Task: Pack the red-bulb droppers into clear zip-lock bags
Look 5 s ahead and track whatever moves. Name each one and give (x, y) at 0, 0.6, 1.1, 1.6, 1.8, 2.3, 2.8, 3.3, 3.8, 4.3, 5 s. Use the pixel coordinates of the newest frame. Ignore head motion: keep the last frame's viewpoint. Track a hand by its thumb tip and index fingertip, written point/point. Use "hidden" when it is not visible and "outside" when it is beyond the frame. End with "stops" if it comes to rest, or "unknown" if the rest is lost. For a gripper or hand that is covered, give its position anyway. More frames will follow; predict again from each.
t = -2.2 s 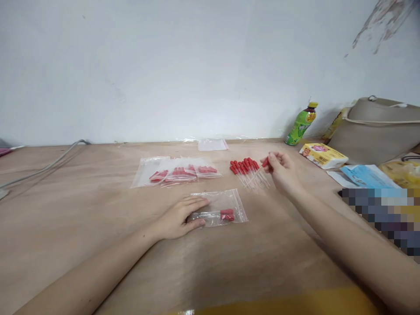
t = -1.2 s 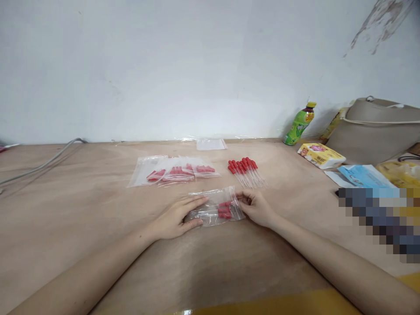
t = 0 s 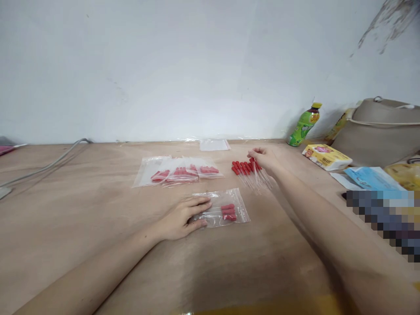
red-bulb dropper: (254, 166) (246, 189) (235, 199) (222, 203) stops
red-bulb dropper: hidden hidden hidden hidden hidden (256, 168) (258, 162) (248, 186) (231, 197) (222, 198) (218, 198)
right hand: (248, 150)/(250, 154) (254, 180)/(256, 184) (240, 203)/(242, 199) (233, 198)/(240, 195) (235, 198)/(239, 193) (251, 160)/(254, 160) (259, 150)/(260, 156) (256, 177)/(260, 177) (239, 197)/(241, 193) (232, 195)/(235, 196) (233, 190)/(234, 190)

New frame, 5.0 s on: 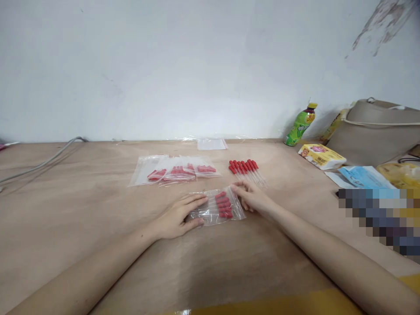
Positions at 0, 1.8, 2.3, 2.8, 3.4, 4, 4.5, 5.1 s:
clear zip-lock bag with droppers: (217, 207) (158, 168) (138, 170) (131, 172) (117, 175) stops
stack of filled dropper bags: (156, 175) (157, 175) (136, 178) (131, 180) (117, 183) stops
clear zip-lock bag: hidden hidden hidden hidden (147, 162) (216, 224) (211, 222) (211, 222)
clear zip-lock bag: hidden hidden hidden hidden (147, 158) (212, 205) (206, 203) (164, 161)
red-bulb dropper: hidden hidden hidden hidden hidden hidden (241, 167) (254, 168)
left hand: (203, 221)/(210, 200) (165, 167)/(158, 162) (141, 162)/(141, 162) unknown
right hand: (230, 189)/(231, 189) (234, 198)/(235, 198) (233, 200)/(234, 199) (233, 200)/(234, 199) (232, 200)/(233, 200) (233, 171)/(236, 174) (238, 167)/(242, 174) (246, 178)/(255, 171)

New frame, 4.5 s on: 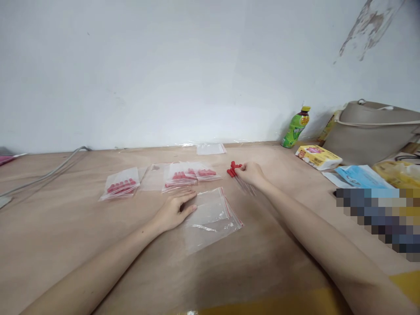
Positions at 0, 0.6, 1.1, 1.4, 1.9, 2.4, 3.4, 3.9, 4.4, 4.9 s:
clear zip-lock bag: (211, 228) (211, 228) (211, 228) (212, 222) (214, 220) (213, 220) (213, 219) (213, 212) stops
clear zip-lock bag: (206, 207) (165, 167) (153, 179) stops
red-bulb dropper: (240, 171) (252, 171) (256, 184) (249, 188) (249, 190) (249, 191) (237, 200) (233, 209) (231, 210) (227, 211)
left hand: (197, 206)/(198, 193) (147, 172)/(150, 166) (191, 205)/(197, 199) (209, 230)/(213, 208) (211, 234)/(212, 207) (210, 235)/(212, 208) (210, 234)/(212, 208) (213, 227)/(217, 215) (211, 228)/(219, 210) (211, 229)/(219, 210)
right hand: (237, 170)/(241, 177) (244, 181)/(254, 174) (252, 177)/(254, 178) (248, 182)/(248, 186) (249, 184)/(254, 182) (248, 185)/(253, 182) (238, 196)/(241, 193) (237, 211)/(237, 204) (234, 214)/(234, 212) (234, 209)/(237, 208)

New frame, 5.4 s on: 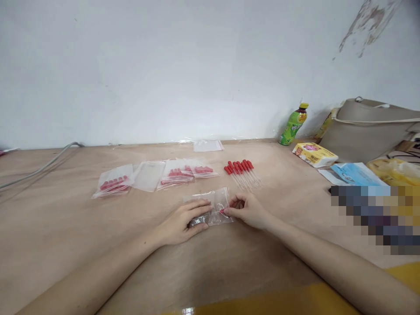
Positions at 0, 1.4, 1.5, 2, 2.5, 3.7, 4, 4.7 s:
clear zip-lock bag: (207, 207) (216, 208) stops
red-bulb dropper: hidden (244, 171) (245, 172) (249, 172) (249, 188) (220, 210) stops
red-bulb dropper: hidden hidden hidden hidden hidden hidden (245, 176) (245, 164)
right hand: (224, 211)/(230, 209) (232, 172)/(234, 174) (231, 172)/(234, 173) (245, 174)/(248, 167) (247, 184)/(252, 180) (235, 207)/(233, 210) (243, 179)/(244, 181) (241, 166)/(245, 167)

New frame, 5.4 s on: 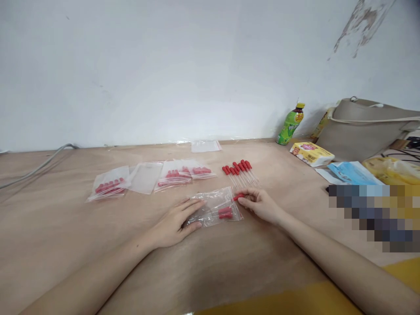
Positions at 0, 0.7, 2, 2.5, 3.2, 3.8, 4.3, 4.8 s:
red-bulb dropper: (232, 199) (216, 209) stops
red-bulb dropper: hidden (243, 177) (245, 185) (226, 202) (218, 203) stops
red-bulb dropper: hidden hidden hidden hidden (236, 176) (237, 176) (241, 167) (250, 183)
right hand: (238, 200)/(236, 196) (243, 181)/(244, 182) (247, 181)/(253, 177) (236, 202)/(232, 200) (234, 200)/(230, 200) (242, 179)/(241, 181) (241, 173)/(244, 175) (246, 182)/(256, 174)

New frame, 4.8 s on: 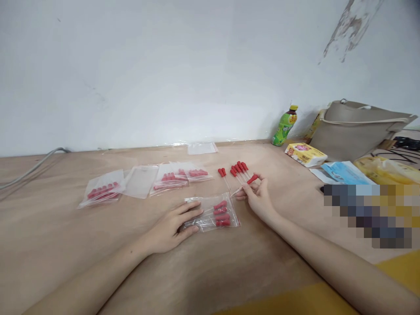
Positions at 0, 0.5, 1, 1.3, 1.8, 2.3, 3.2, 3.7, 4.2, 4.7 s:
red-bulb dropper: (246, 185) (244, 188) (220, 205) (221, 205) (213, 204) stops
right hand: (242, 183)/(252, 176) (246, 185)/(251, 183) (227, 203)/(223, 199) (227, 202)/(225, 201) (226, 204)/(224, 199) (227, 203)/(222, 190) (225, 200)/(233, 203) (226, 200)/(229, 202) (224, 206)/(229, 202) (226, 208)/(235, 202)

